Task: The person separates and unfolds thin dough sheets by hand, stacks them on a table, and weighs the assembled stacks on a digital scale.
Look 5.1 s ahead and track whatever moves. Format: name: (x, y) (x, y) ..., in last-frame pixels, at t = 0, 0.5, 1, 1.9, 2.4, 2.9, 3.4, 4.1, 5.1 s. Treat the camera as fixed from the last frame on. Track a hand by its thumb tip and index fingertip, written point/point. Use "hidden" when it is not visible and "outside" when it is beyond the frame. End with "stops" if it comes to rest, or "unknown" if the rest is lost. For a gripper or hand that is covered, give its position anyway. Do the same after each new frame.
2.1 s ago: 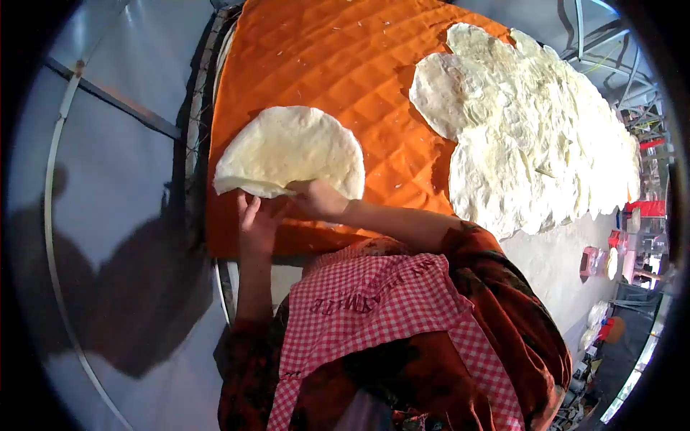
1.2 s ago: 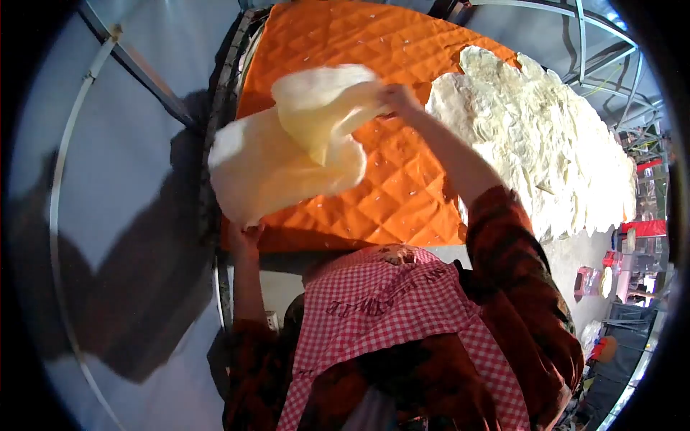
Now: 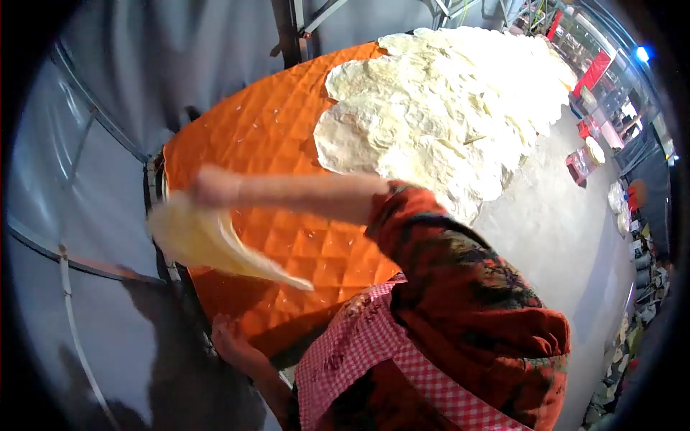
thin round dough sheet: (210, 239) (334, 84) (427, 106) hidden hidden hidden hidden hidden hidden
left hand: (222, 328)/(224, 319) (296, 305)/(299, 303) (410, 166)/(409, 170) (578, 143)/(576, 145) (581, 113)/(580, 115) (589, 105)/(588, 106) (590, 93)/(589, 94) (601, 75)/(601, 73) (557, 78)/(557, 77)
right hand: (199, 207)/(200, 203) (359, 106)/(373, 103) (446, 206)/(442, 204) (575, 212)/(573, 213) (586, 218)/(585, 219) (606, 140)/(605, 141) (610, 102)/(611, 99) (611, 87)/(613, 85) (555, 66)/(555, 66)

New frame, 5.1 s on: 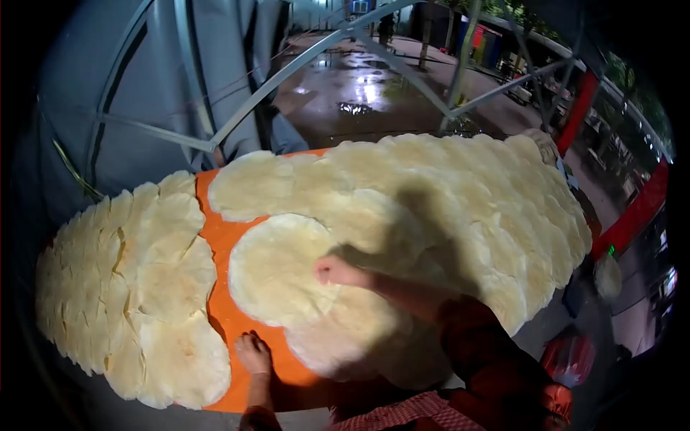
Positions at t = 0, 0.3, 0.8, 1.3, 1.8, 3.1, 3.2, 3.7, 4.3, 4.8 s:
stack of thin dough sheets: (251, 186) (251, 186) (234, 194) (284, 269) (280, 267) (280, 195) (294, 188) (303, 193) (224, 133) (285, 276)
right hand: (317, 275)/(316, 277) (250, 217)/(246, 209) (251, 203)/(242, 198) (321, 259)/(338, 250) (314, 248)/(329, 246) (309, 172)/(310, 166) (328, 173)/(331, 167) (344, 180)/(350, 174) (227, 97)/(229, 95) (320, 245)/(327, 231)

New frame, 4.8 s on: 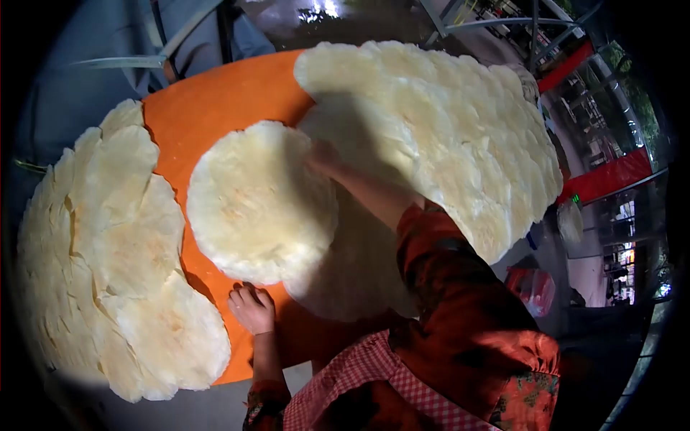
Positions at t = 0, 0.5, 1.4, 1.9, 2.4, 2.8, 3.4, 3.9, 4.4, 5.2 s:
stack of thin dough sheets: (262, 201) (317, 215) (443, 263) (452, 265) (485, 239) (494, 239) (518, 209) (541, 190) (552, 188) (564, 173)
left hand: (255, 291)/(247, 290) (260, 294)/(250, 290) (425, 330)/(421, 319) (439, 324)/(434, 313) (484, 286)/(478, 278) (478, 277)/(469, 274) (513, 246)/(505, 242) (541, 218)/(537, 219) (551, 215)/(545, 215) (567, 191)/(565, 197)
right hand: (305, 161)/(312, 144) (372, 190)/(366, 172) (469, 256)/(471, 252) (469, 258)/(465, 249) (503, 235)/(504, 226) (515, 232)/(511, 224) (530, 203)/(529, 197) (550, 189)/(547, 186) (560, 176)/(554, 170) (568, 171)/(565, 169)

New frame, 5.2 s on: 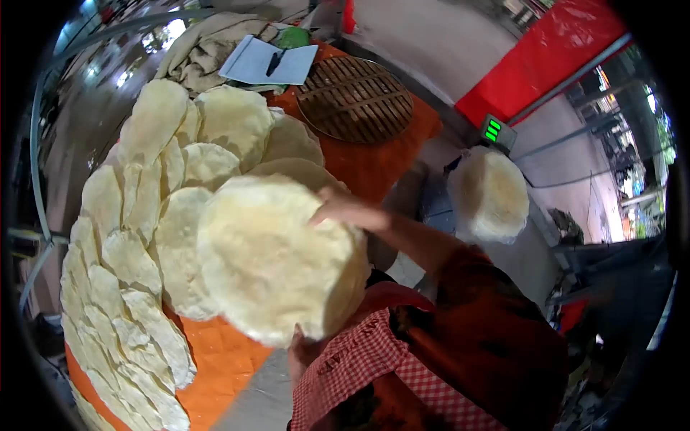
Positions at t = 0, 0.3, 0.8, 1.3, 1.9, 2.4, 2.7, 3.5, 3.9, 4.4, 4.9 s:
stack of thin dough sheets: (280, 259) (297, 235) (311, 219) (325, 166) (175, 188) (206, 223) (218, 230) (163, 214) (207, 232) (221, 239) (219, 241)
thin round dough sheet: (302, 172) (302, 172) (302, 172) (302, 172) (302, 172) (302, 172) (302, 172) (302, 172) (302, 172) (316, 258) (128, 87)
left hand: (296, 326)/(316, 320) (305, 311)/(310, 300) (266, 327)/(251, 331) (223, 291)/(202, 290) (214, 300)/(214, 293) (206, 315)/(221, 303) (195, 315)/(218, 290) (152, 238)/(165, 213) (166, 275)/(184, 253) (216, 305)/(208, 293) (234, 317)/(226, 312)
right hand: (311, 223)/(312, 211) (330, 198)/(331, 184) (353, 175)/(343, 168) (307, 160)/(283, 141) (229, 194)/(226, 190) (229, 202)/(233, 200) (269, 222)/(270, 223) (130, 191)/(131, 188) (267, 258)/(263, 248) (355, 225)/(353, 221) (139, 160)/(139, 157)

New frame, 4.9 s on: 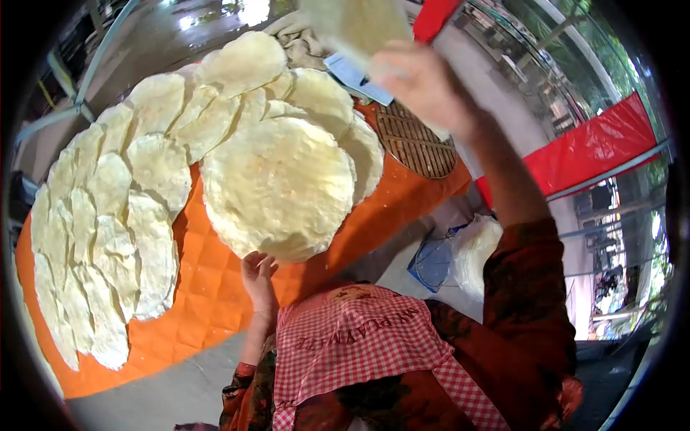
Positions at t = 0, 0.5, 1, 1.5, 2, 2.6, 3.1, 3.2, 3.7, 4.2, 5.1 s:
thin round dough sheet: (361, 27) (276, 175) (270, 177) hidden hidden hidden hidden hidden hidden hidden hidden
left hand: (266, 259)/(258, 253) (284, 263)/(274, 258) (293, 252)/(288, 248) (297, 243)/(295, 238) (297, 239)/(291, 233) (308, 238)/(289, 234) (279, 249)/(261, 250) (276, 248)/(261, 249) (278, 245)/(281, 245) (289, 245)/(292, 240) (287, 252)/(287, 245)
right hand: (382, 76)/(374, 74) (311, 204)/(300, 200) (319, 214)/(309, 210) (310, 229)/(302, 217) (300, 159)/(302, 165) (274, 33)/(261, 35) (313, 197)/(302, 199) (316, 203)/(307, 204) (333, 226)/(316, 216) (312, 173)/(310, 174) (311, 217)/(305, 217)

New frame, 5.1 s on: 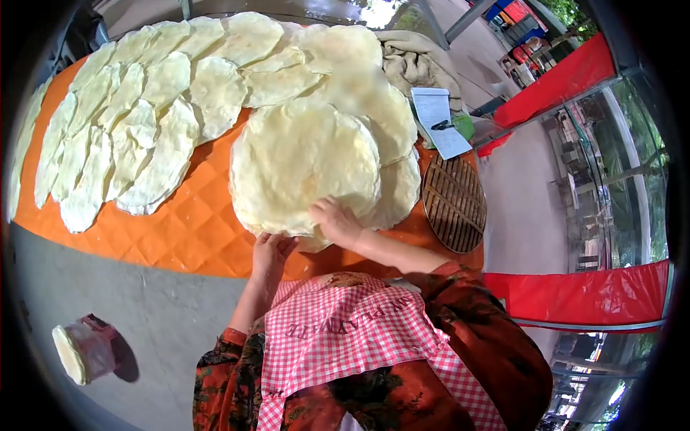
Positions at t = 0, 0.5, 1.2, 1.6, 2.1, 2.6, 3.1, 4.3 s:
left hand: (280, 233)/(283, 228) (282, 233)/(283, 222) (286, 225)/(281, 219) (285, 231)/(281, 220) (283, 231)/(284, 222) (286, 230)/(286, 225) (277, 235)/(275, 230) (304, 218)/(305, 213)
right hand: (320, 216)/(314, 212) (312, 222)/(305, 211) (311, 223)/(304, 211) (355, 44)/(349, 42) (322, 208)/(317, 203) (332, 162)/(329, 167) (332, 207)/(320, 205) (336, 184)/(333, 180)

